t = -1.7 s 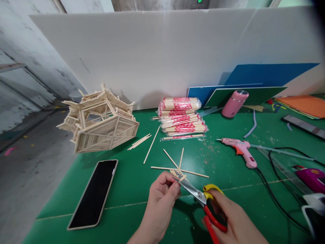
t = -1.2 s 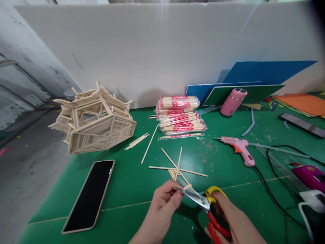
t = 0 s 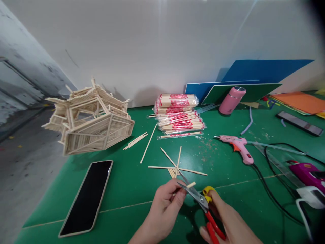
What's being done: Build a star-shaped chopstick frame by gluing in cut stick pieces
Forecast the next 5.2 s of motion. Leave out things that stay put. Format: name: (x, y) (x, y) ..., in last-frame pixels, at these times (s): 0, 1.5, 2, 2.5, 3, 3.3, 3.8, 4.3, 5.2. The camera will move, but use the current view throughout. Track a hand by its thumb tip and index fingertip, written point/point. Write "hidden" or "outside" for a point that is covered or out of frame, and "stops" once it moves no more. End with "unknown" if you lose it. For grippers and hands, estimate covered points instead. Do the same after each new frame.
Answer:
left hand: (186, 190)/(190, 196) (182, 192)/(190, 199) (183, 191)/(189, 201) (185, 192)/(187, 202) (180, 199)/(185, 207) (184, 194)/(189, 204) (186, 192)/(189, 202) (185, 197)/(189, 208) (185, 197)/(191, 207)
right hand: (204, 229)/(200, 200) (200, 230)/(198, 199) (201, 233)/(197, 207) (199, 232)/(197, 199) (200, 233)/(198, 203) (203, 233)/(201, 203) (203, 228)/(199, 203) (204, 236)/(200, 211) (204, 233)/(199, 205)

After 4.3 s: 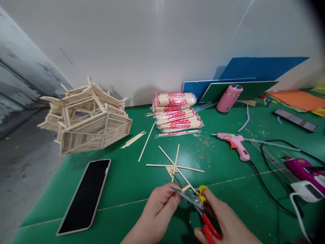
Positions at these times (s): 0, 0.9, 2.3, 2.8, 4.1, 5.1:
left hand: (181, 193)/(186, 204) (181, 193)/(187, 203) (181, 194)/(180, 203) (180, 195)/(184, 203) (181, 192)/(186, 203) (181, 189)/(182, 196)
right hand: (200, 231)/(197, 207) (200, 229)/(196, 201) (201, 231)/(196, 203) (197, 227)/(195, 200) (198, 229)/(195, 194) (199, 223)/(195, 201)

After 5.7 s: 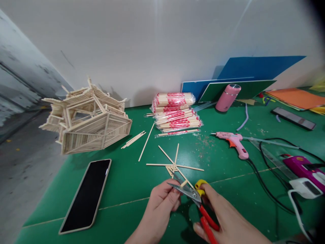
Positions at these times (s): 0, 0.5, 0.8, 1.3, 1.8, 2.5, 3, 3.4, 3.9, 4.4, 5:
red and yellow scissors: (198, 200) (198, 199) (197, 200) (198, 204) (196, 192) (193, 190) (194, 187) (194, 186) (194, 186) (195, 192) (210, 166)
short wooden chopstick length: (182, 185) (181, 185) (181, 185) (181, 189) (181, 179) hidden hidden hidden hidden (188, 184) hidden
left hand: (178, 189)/(181, 194) (178, 188)/(179, 195) (179, 188)/(179, 197) (181, 190)/(176, 203) (179, 186)/(182, 182) (192, 183)/(188, 193) (196, 179)/(192, 191) (195, 176)/(192, 188) (192, 178)/(189, 190) (193, 179)/(191, 195) (166, 173)/(169, 175)
right hand: (198, 226)/(197, 188) (199, 228)/(194, 188) (200, 232)/(194, 193) (198, 226)/(193, 194) (200, 208)/(198, 191) (195, 209)/(199, 187) (195, 208)/(198, 189) (194, 206)/(197, 190) (193, 207)/(196, 191) (198, 207)/(197, 197) (211, 176)/(213, 170)

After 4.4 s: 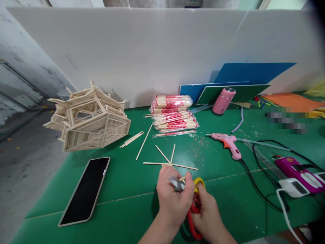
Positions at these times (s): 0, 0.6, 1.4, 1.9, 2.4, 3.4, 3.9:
red and yellow scissors: (189, 190) (205, 166) (208, 156) stops
small cut chopstick piece: hidden (190, 171) (179, 173) (172, 174) (171, 172) stops
left hand: (185, 176)/(182, 190) (161, 170)/(164, 172) (157, 180)/(160, 176) (167, 177)/(169, 175) (167, 177)/(169, 176) (167, 175)/(170, 175) (168, 175)/(170, 173)
right hand: (191, 204)/(189, 194) (205, 176)/(207, 170) (191, 171)/(191, 173) (173, 172)/(174, 176) (174, 169)/(173, 171) (175, 171)/(173, 173) (177, 173)/(172, 171)

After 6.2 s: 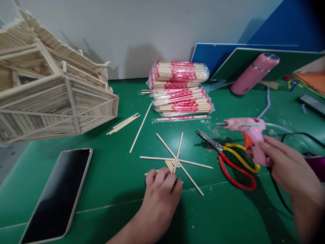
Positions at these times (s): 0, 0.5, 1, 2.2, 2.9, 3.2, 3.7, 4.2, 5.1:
pink hot glue gun: hidden (224, 164) (223, 179) (219, 178) (218, 179) (218, 177) (219, 177) (219, 177) (223, 178)

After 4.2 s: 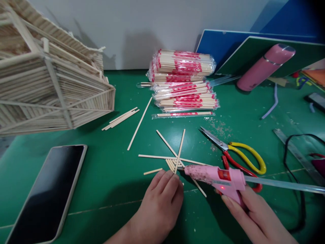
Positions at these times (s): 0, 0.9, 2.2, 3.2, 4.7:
pink hot glue gun: (223, 179) (228, 179) hidden (241, 165) (246, 132)
small cut chopstick piece: (183, 184) (182, 183) (182, 184) (182, 170) (179, 169)
left hand: (180, 188)/(185, 188) (180, 190)/(184, 187) (180, 190)/(184, 186) (181, 172)/(183, 174) (178, 181)/(181, 181)
right hand: (226, 203)/(219, 183) (231, 204)/(225, 192) unknown

